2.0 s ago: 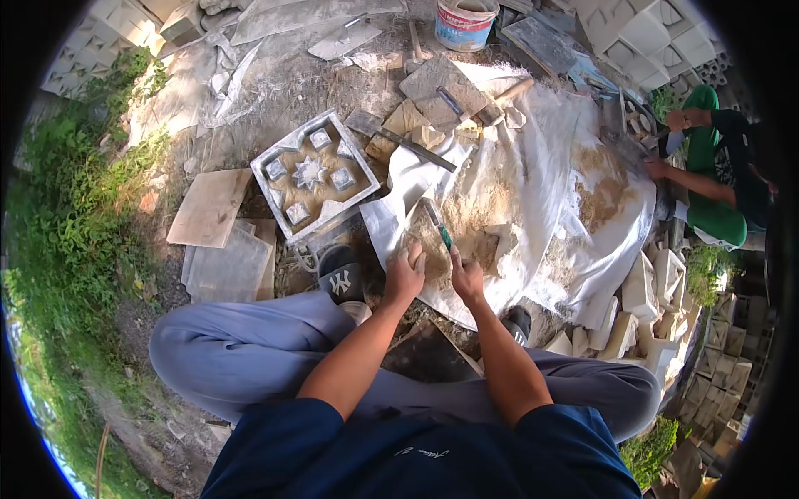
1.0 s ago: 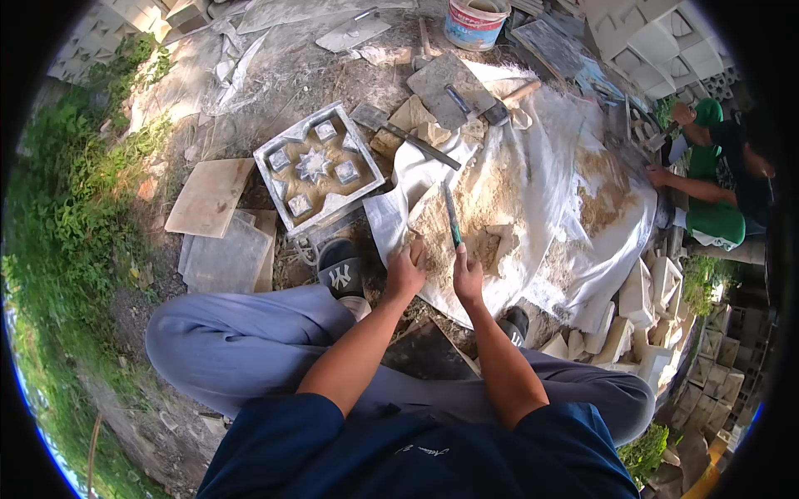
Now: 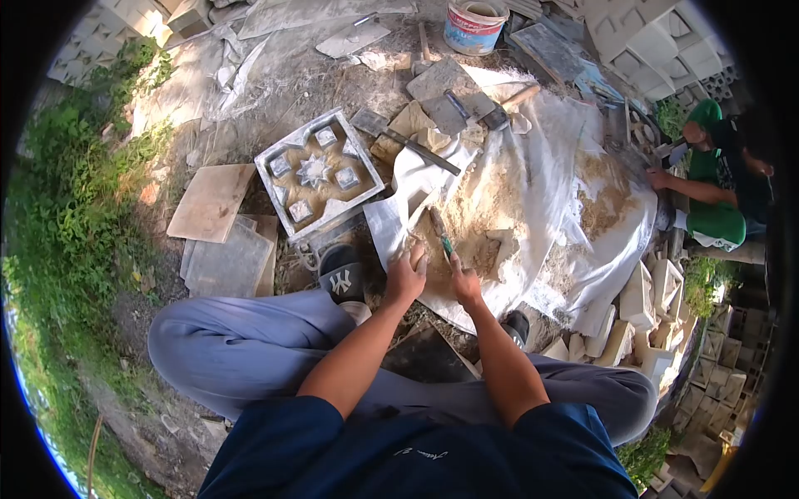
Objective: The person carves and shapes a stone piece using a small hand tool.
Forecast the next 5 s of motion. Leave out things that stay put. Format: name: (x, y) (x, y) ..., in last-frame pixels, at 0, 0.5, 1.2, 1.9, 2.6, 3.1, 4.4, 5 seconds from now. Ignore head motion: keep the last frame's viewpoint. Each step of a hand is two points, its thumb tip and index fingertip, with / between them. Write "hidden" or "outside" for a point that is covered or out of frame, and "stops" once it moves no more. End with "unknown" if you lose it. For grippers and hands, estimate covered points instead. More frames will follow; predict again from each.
green-handled knife: (443, 238) (445, 237) (445, 242) (468, 249) (444, 254) (454, 242) (477, 237) (470, 245)
wooden-handled trowel: (413, 226) (413, 225) (414, 230) (424, 247) (416, 249) stops
left hand: (426, 254)/(416, 248) (424, 254)/(413, 247) (424, 266)/(412, 264) (437, 279)/(427, 274) (429, 280)/(420, 274) stops
right hand: (452, 255)/(455, 281) (454, 252)/(455, 280) (456, 258)/(458, 288) (476, 268)/(474, 297) (458, 275)/(464, 304) (462, 267)/(460, 295) (474, 259)/(472, 287) (475, 270)/(475, 296)

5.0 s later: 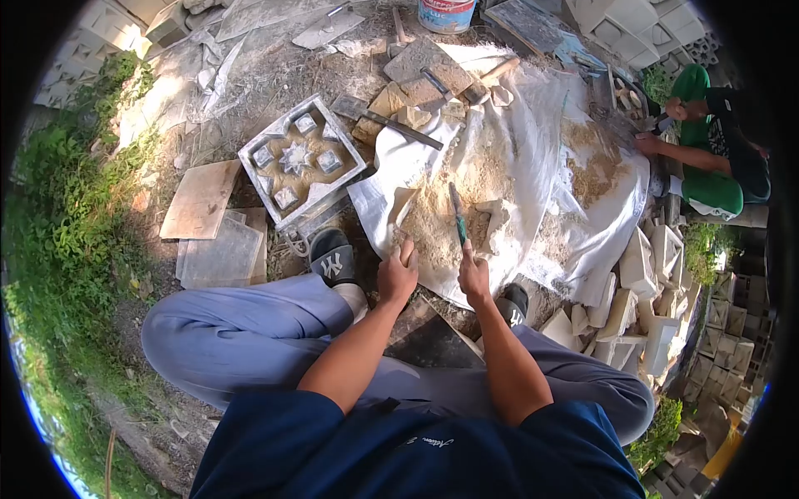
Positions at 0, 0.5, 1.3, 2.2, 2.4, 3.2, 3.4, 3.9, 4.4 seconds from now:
green-handled knife: (458, 218) (452, 227) (453, 227) (433, 231) (432, 227) (451, 217) (443, 232) (484, 240) (488, 243)
right hand: (466, 243)/(468, 270) (461, 253)/(457, 284) (460, 253)/(462, 283) (444, 253)/(453, 278) (445, 247)/(455, 277) (459, 243)/(459, 274) (450, 253)/(457, 279) (479, 260)/(474, 290) (487, 263)/(483, 284)

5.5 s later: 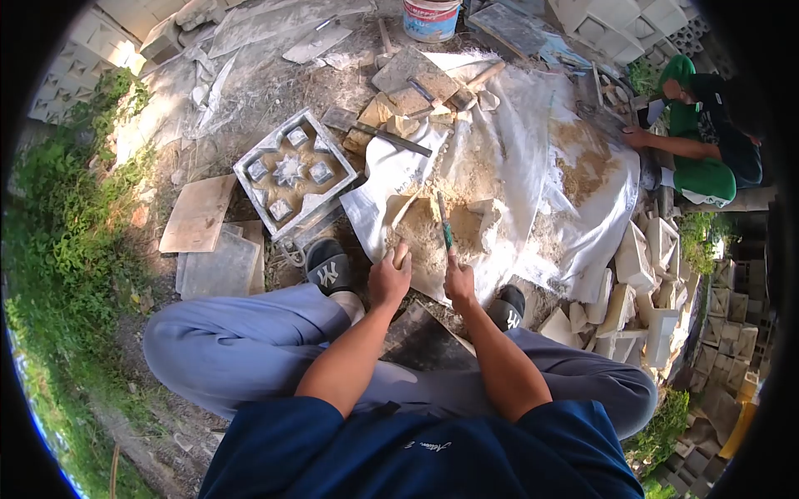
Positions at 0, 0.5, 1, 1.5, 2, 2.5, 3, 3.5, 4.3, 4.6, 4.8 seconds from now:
green-handled knife: (446, 226) (451, 227) (450, 224) (451, 239) (440, 246) (451, 238) (475, 234) (464, 239) (447, 208) (444, 228) (448, 217)
right hand: (450, 248)/(454, 274) (459, 248)/(454, 279) (458, 250)/(453, 279) (457, 259)/(454, 287) (452, 266)/(457, 297) (460, 263)/(461, 288) (476, 261)/(472, 286) (469, 262)/(466, 290) (455, 228)/(457, 255) (451, 244)/(449, 276) (455, 241)/(456, 268)

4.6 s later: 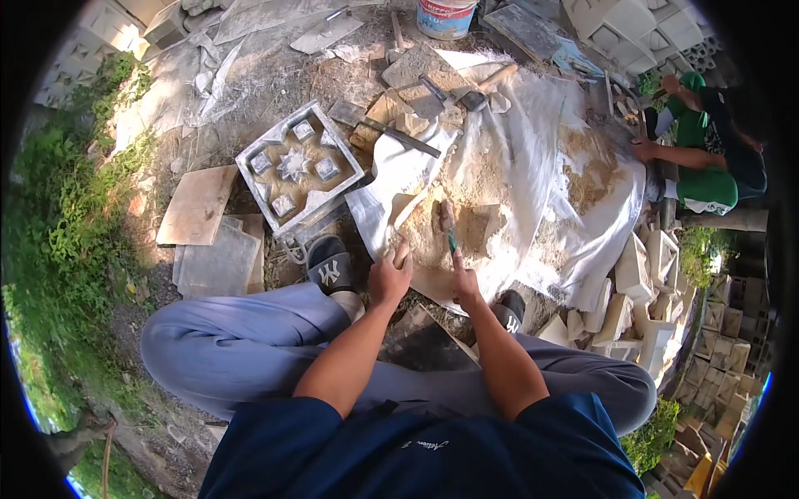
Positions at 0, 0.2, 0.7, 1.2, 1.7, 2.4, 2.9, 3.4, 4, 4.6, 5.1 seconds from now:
green-handled knife: (449, 231) (454, 221) (462, 228) (449, 245) (460, 228) (463, 227) (457, 229) (467, 188) (451, 197) (455, 195) (450, 208)
wooden-handled trowel: (401, 221) (399, 224) (400, 223) (401, 222) (402, 220) (400, 222) (402, 221) (406, 203) stops
left hand: (411, 254)/(400, 252) (413, 254)/(401, 255) (411, 257)/(401, 256) (412, 254)/(401, 255) (411, 253)/(402, 254) (411, 252)/(400, 254) (412, 252)/(401, 249) (412, 230)/(403, 225) stops
right hand: (456, 248)/(451, 280) (460, 245)/(460, 273) (468, 253)/(462, 281) (459, 263)/(457, 292) (467, 243)/(467, 273) (469, 249)/(463, 276) (465, 249)/(462, 277) (472, 216)/(461, 241) (457, 218)/(455, 246) (463, 218)/(460, 243) (456, 227)/(449, 257)

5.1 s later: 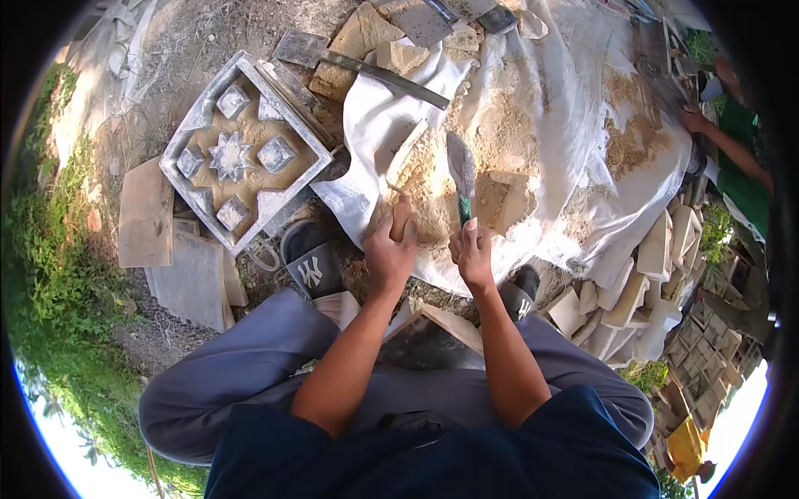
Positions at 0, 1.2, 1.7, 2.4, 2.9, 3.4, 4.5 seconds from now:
green-handled knife: (462, 185) (448, 192) (436, 197) (481, 198) (421, 260) (418, 263) (470, 201)
wooden-handled trowel: (398, 175) (396, 189) (394, 190) (409, 208) (385, 230) (383, 229) (391, 221)
left hand: (413, 220)/(402, 216) (413, 233)/(399, 221) (414, 234)/(400, 222) (418, 257)/(405, 244) (395, 266)/(386, 246) (393, 265)/(384, 248) (408, 265)/(395, 250)
right hand: (469, 217)/(459, 252) (459, 223)/(452, 258) (449, 229)/(451, 264) (486, 231)/(481, 266) (448, 279)/(468, 299) (439, 277)/(462, 299) (483, 236)/(464, 264)

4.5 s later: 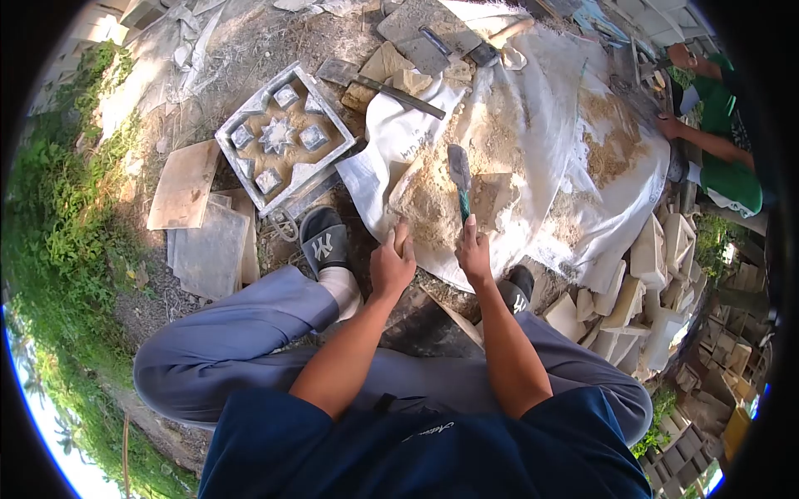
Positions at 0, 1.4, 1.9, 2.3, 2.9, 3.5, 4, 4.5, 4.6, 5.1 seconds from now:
green-handled knife: (462, 187) (462, 191) (464, 181) (460, 181) (448, 195) (495, 199) (551, 204) (505, 214) (498, 221) (495, 198)
wooden-handled trowel: (397, 202) (400, 194) (400, 196) (399, 195) (400, 191) (408, 185) (421, 180) (443, 185) stops
broken angular stone chunk: (498, 197) (498, 197) (498, 197) (498, 197) (498, 197) (498, 197) (528, 211) stops
left hand: (409, 240)/(399, 230) (413, 229)/(403, 221) (412, 234)/(402, 227) (412, 233)/(401, 224) (414, 231)/(403, 221) (419, 227)/(406, 220) (427, 221)/(415, 215) (442, 226)/(432, 219) stops
right hand: (473, 215)/(459, 245) (465, 214)/(467, 246) (471, 209)/(469, 237) (468, 210)/(465, 238) (458, 218)/(460, 248) (499, 228)/(493, 255) (543, 225)/(528, 250) (502, 239)/(488, 264) (492, 242)/(478, 267) (499, 223)/(492, 252)

